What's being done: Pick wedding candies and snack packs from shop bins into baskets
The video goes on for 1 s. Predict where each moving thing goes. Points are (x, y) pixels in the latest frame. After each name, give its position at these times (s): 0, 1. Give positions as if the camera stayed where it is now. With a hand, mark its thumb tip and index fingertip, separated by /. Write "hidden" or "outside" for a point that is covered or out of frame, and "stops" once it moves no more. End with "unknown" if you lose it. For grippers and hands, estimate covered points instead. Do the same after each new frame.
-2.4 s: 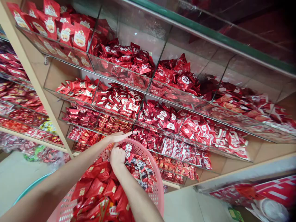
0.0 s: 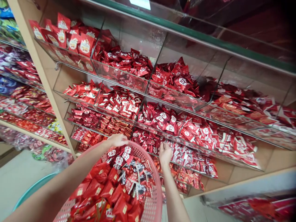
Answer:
right hand: (162, 142)/(160, 143) (141, 156)/(139, 156)

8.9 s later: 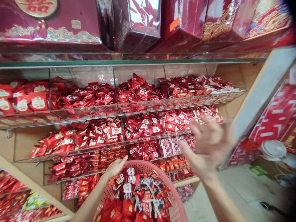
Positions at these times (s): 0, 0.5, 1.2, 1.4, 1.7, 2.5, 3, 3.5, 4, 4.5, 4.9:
pink plastic basket of candies: (138, 196) (137, 199) (138, 203) (137, 201) (138, 201) (138, 204) (138, 201) (137, 197) (137, 200) (136, 201) (133, 205)
dark red candy packet with white label: hidden hidden hidden hidden (144, 163) (128, 187) (130, 185) (130, 185) (130, 185) (130, 185) hidden
dark red candy packet with white label: hidden hidden hidden hidden hidden hidden hidden hidden (152, 155) (139, 168) (129, 181)
right hand: (176, 142)/(202, 127) (151, 150)/(149, 148) (153, 150)/(150, 148) (154, 151)/(150, 150) (152, 168)/(146, 167) (130, 191)/(128, 192) (149, 160)/(146, 161) (153, 154)/(150, 155) (153, 150)/(153, 152) (141, 158)/(144, 161) (131, 169)/(134, 172)

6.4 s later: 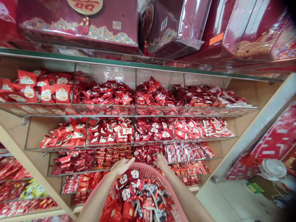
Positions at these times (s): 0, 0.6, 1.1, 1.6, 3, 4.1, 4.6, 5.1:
pink plastic basket of candies: (135, 197) (137, 199) (137, 200) (138, 203) (135, 201) (137, 203) stops
dark red candy packet with white label: hidden (161, 157) (145, 164) (129, 178) (128, 183) stops
dark red candy packet with white label: hidden hidden hidden hidden hidden (142, 175) (145, 175) (135, 167)
right hand: (156, 162)/(156, 154) (163, 157)/(161, 157) (151, 164)/(153, 166) (136, 174)/(137, 176) (150, 158)/(153, 153) (144, 168)/(141, 167) (143, 177)/(144, 169) (134, 166)/(137, 164)

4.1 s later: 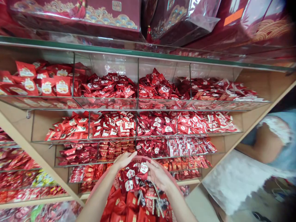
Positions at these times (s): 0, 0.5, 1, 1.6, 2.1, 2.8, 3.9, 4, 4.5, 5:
dark red candy packet with white label: (144, 168) (147, 168) (137, 160) (130, 163) (131, 166) stops
dark red candy packet with white label: hidden hidden hidden hidden hidden (157, 150) (150, 156) (150, 157) (145, 168) (143, 174)
right hand: (146, 161)/(143, 160) (145, 169)/(146, 162) (136, 159)/(139, 157) (132, 158)/(136, 160) (140, 156)/(141, 162) (159, 155)/(157, 154) (156, 153)/(156, 156) (156, 154)/(156, 156) (148, 162)/(149, 164) unknown

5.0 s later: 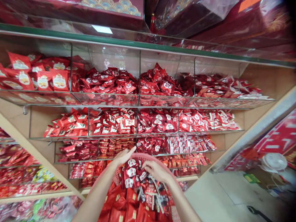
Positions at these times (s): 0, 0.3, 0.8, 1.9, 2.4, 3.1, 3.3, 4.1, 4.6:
dark red candy packet with white label: hidden hidden hidden (147, 152) (149, 157) (148, 161) (147, 160) (144, 162) (144, 163)

